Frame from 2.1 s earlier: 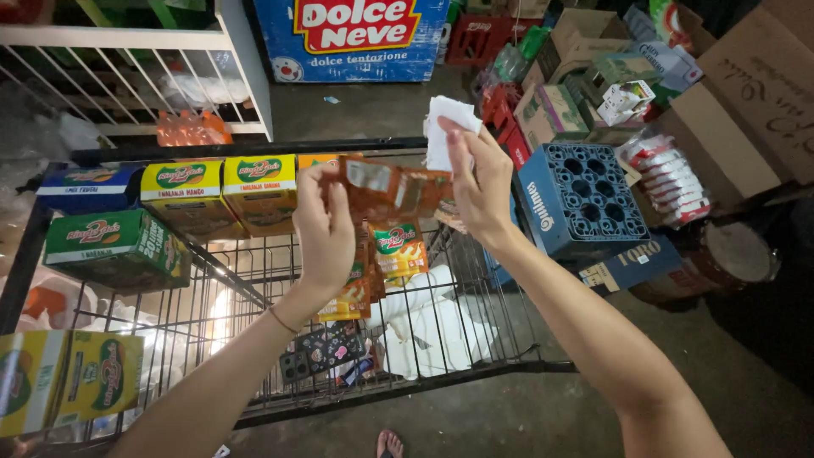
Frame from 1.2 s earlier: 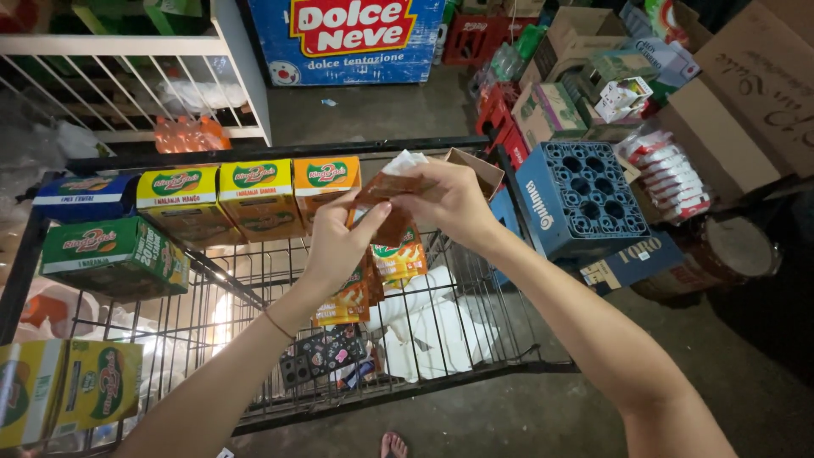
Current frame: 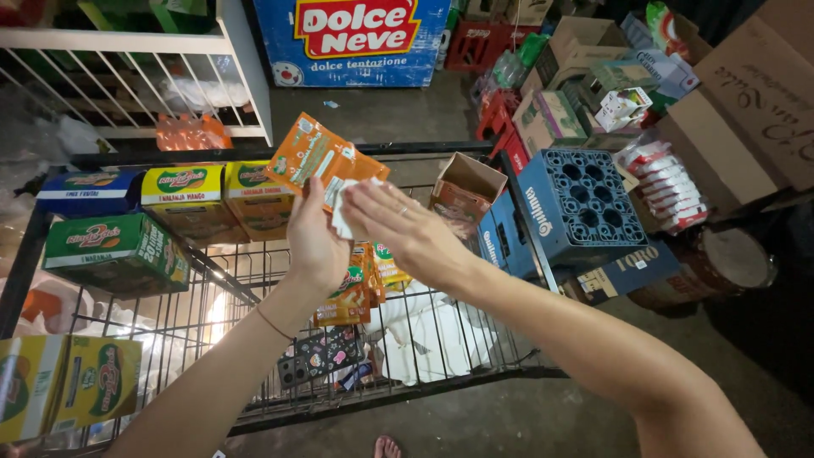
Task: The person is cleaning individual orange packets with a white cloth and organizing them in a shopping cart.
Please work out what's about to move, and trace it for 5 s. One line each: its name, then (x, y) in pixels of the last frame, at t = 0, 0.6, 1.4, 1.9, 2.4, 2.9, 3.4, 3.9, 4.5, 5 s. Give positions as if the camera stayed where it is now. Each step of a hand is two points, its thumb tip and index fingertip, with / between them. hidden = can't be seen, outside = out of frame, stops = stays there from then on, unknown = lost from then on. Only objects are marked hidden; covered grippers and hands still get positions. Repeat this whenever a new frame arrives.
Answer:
white cloth: (346, 210) (361, 183) (346, 205) (364, 177) (348, 196) (341, 208) (358, 194) (357, 188) (424, 177) (409, 169)
orange drink packet: (326, 165) (315, 171) (336, 166) (343, 172) (356, 170) (368, 184) (368, 218) (358, 178) (380, 183) (360, 186)
left hand: (311, 182)/(328, 170) (304, 177)/(315, 169) (307, 176)/(342, 175) (305, 178)/(352, 161) (319, 189)/(377, 166) (305, 187)/(373, 175) (335, 191)/(413, 197) (322, 187)/(375, 157) (369, 193)/(332, 153) (358, 186)/(366, 183)
right hand: (381, 222)/(344, 211) (399, 205)/(360, 184) (365, 229)/(341, 204) (383, 205)/(365, 172) (370, 221)/(344, 190) (362, 233)/(335, 205) (386, 214)/(348, 186) (390, 225)/(358, 181) (392, 185)/(390, 173) (384, 184)/(398, 187)

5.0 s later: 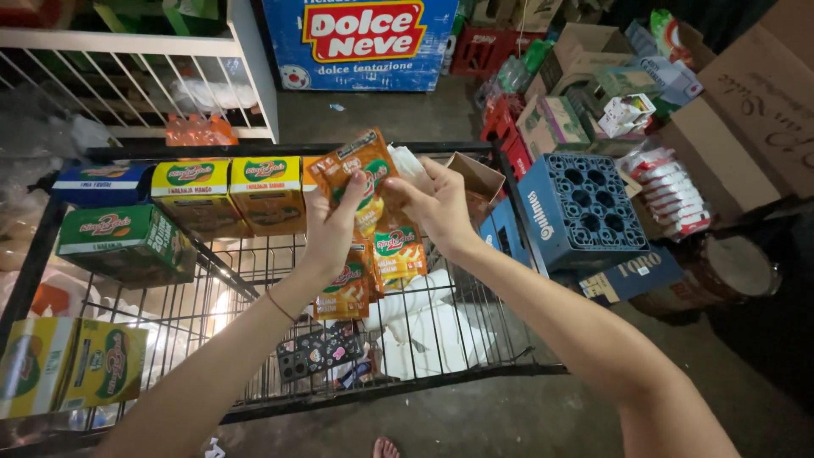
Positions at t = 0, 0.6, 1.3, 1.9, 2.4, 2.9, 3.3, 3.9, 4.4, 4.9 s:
white cloth: (407, 167) (351, 188) (366, 171) (365, 170) (342, 198) (340, 200) (347, 185) (402, 148) (380, 145) (366, 206)
orange drink packet: (360, 182) (316, 149) (322, 159) (339, 161) (352, 159) (355, 172) (382, 186) (367, 197) (377, 195) (399, 176)
left hand: (358, 182)/(366, 180) (287, 173)/(317, 163) (305, 159)/(340, 151) (298, 160)/(355, 142) (303, 176)/(375, 164) (300, 166)/(363, 158) (313, 176)/(383, 171) (379, 192)/(369, 192) (372, 167)/(365, 174) (393, 199)/(384, 206)
right hand: (383, 181)/(397, 184) (375, 211)/(343, 188) (393, 202)/(356, 173) (380, 202)/(357, 169) (375, 216)/(336, 191) (364, 222)/(330, 198) (376, 216)/(333, 189) (425, 175)/(406, 131) (407, 171)/(393, 170) (425, 160)/(435, 151)

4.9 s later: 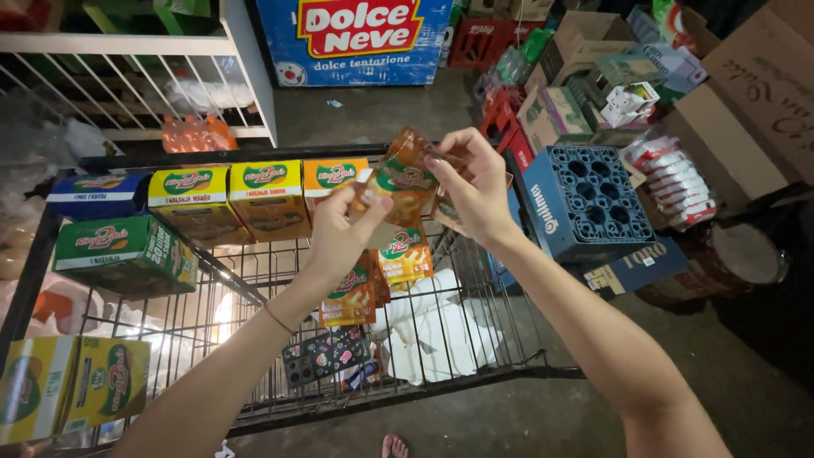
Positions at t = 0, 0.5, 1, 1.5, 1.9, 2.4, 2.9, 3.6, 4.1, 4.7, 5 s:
white cloth: (371, 210) (369, 194) (370, 194) (369, 193) (379, 188) (417, 158) (413, 160) (452, 136) (382, 181) (345, 201) (367, 173)
orange drink packet: (404, 178) (440, 157) (469, 173) hidden hidden hidden hidden hidden hidden hidden hidden
orange drink packet: (348, 290) (348, 290) (348, 290) (348, 290) (348, 290) (348, 290) (358, 285) (366, 237) (331, 183) (322, 170) (316, 172)
left hand: (399, 203)/(390, 210) (378, 190)/(381, 176) (377, 193)/(379, 171) (372, 193)/(376, 171) (360, 196)/(381, 164) (372, 254)/(367, 237) (381, 292)/(347, 236) (385, 187)/(372, 160) (335, 173)/(347, 177) (304, 167)/(350, 153) (295, 173)/(328, 155)
right hand: (431, 160)/(442, 151) (441, 152)/(444, 137) (481, 161)/(473, 153) (458, 197)/(457, 183) (398, 201)/(422, 189) (426, 168)/(426, 159) (424, 167)/(420, 160) (451, 149)/(453, 123) (400, 204)/(377, 194) (374, 230)/(337, 220) (388, 207)/(355, 187)

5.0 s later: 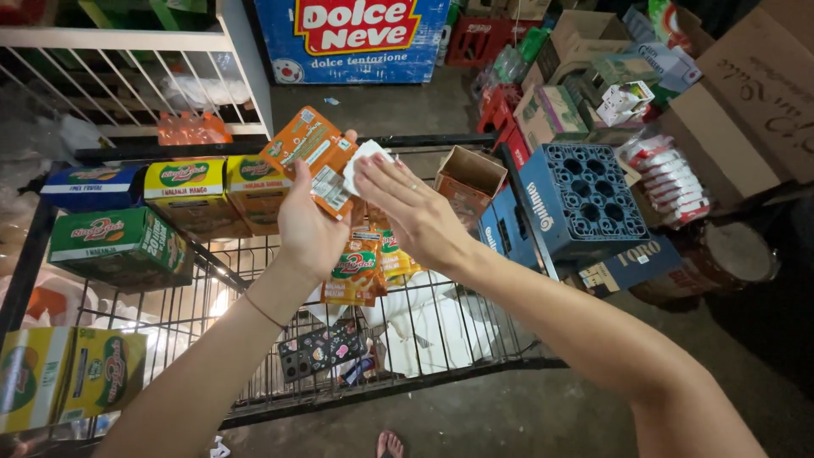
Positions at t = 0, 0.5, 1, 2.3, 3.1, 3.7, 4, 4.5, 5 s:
white cloth: (364, 167) (339, 204) (363, 176) (346, 186) (368, 169) (383, 166) (391, 165) (404, 162) (341, 208)
orange drink packet: (313, 159) (330, 160) (338, 158) (382, 173) (369, 157) (384, 188) (372, 197) (332, 162) (312, 156)
left hand: (292, 166)/(325, 150) (306, 176)/(342, 169) (316, 168)/(344, 160) (311, 180)/(380, 179) (304, 172)/(342, 131) (369, 179)/(317, 138) (378, 191)/(381, 193) (311, 170)/(326, 173) (278, 171)/(326, 156)
right hand: (384, 201)/(351, 181) (366, 241)/(327, 231) (378, 208)/(348, 183) (375, 222)/(327, 208) (373, 214)/(357, 170) (386, 191)/(380, 174) (376, 196)/(389, 193) (406, 167)/(394, 148) (362, 232)/(324, 225)

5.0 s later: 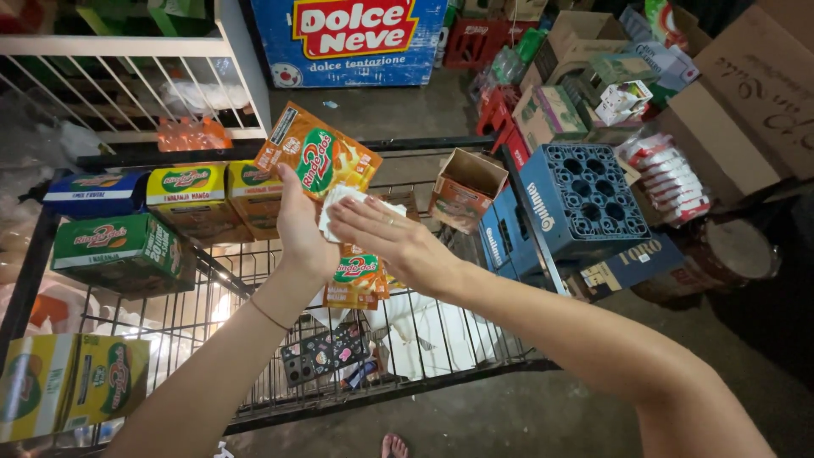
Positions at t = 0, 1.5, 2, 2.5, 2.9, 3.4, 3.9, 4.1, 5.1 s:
white cloth: (343, 210) (344, 198) (350, 191) (368, 167) (399, 151) (376, 150) (376, 202) (354, 177) (367, 183)
orange drink packet: (317, 158) (361, 167) (370, 173) (378, 211) (376, 198) (386, 203) (409, 183) (402, 181) (468, 168)
left hand: (280, 174)/(327, 158) (310, 184)/(366, 173) (317, 182)/(375, 167) (381, 183)/(379, 165) (369, 203)/(372, 196) (377, 176)/(386, 180) (405, 210)/(393, 207) (384, 188)/(377, 190) (371, 186)/(372, 165)
right hand: (364, 233)/(327, 227) (372, 225)/(333, 207) (371, 224)/(337, 198) (392, 210)/(355, 171) (417, 172)/(400, 134) (408, 180)/(389, 163) (423, 146)/(425, 147) (413, 167)/(426, 124) (475, 155)/(469, 146)

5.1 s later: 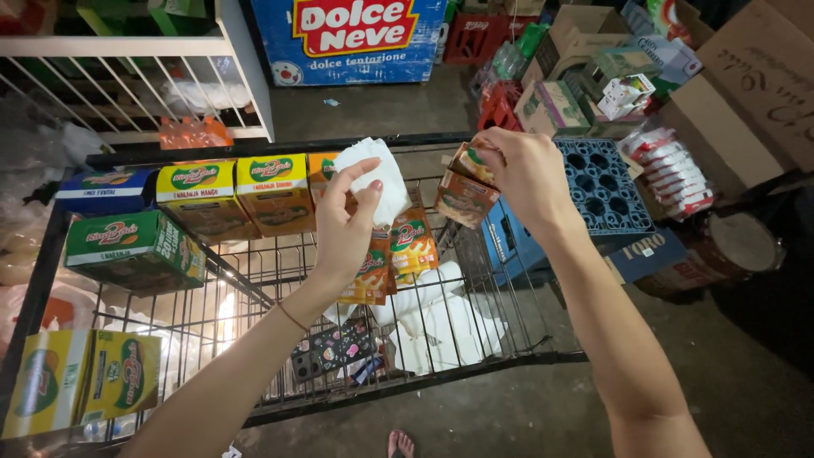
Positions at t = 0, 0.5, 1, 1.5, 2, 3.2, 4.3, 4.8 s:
white cloth: (375, 178) (376, 178) (383, 179) (435, 140) (429, 144) (445, 136) (356, 195) (362, 186)
orange drink packet: (366, 270) (366, 270) (366, 270) (366, 270) (372, 261) (392, 198) (334, 154) (336, 154)
left hand: (379, 181)/(380, 161) (374, 184)/(376, 163) (378, 194)/(390, 173) (377, 271)/(357, 233) (369, 276)/(367, 228) (398, 195)/(383, 182) (305, 161)/(340, 135) (313, 167)/(347, 143)
right hand: (482, 149)/(476, 140) (447, 166)/(455, 181) (406, 187)/(429, 174) (448, 148)/(450, 153) (448, 153)/(436, 156) (441, 141)/(442, 130) (385, 215)/(350, 208) (383, 214)/(349, 200)

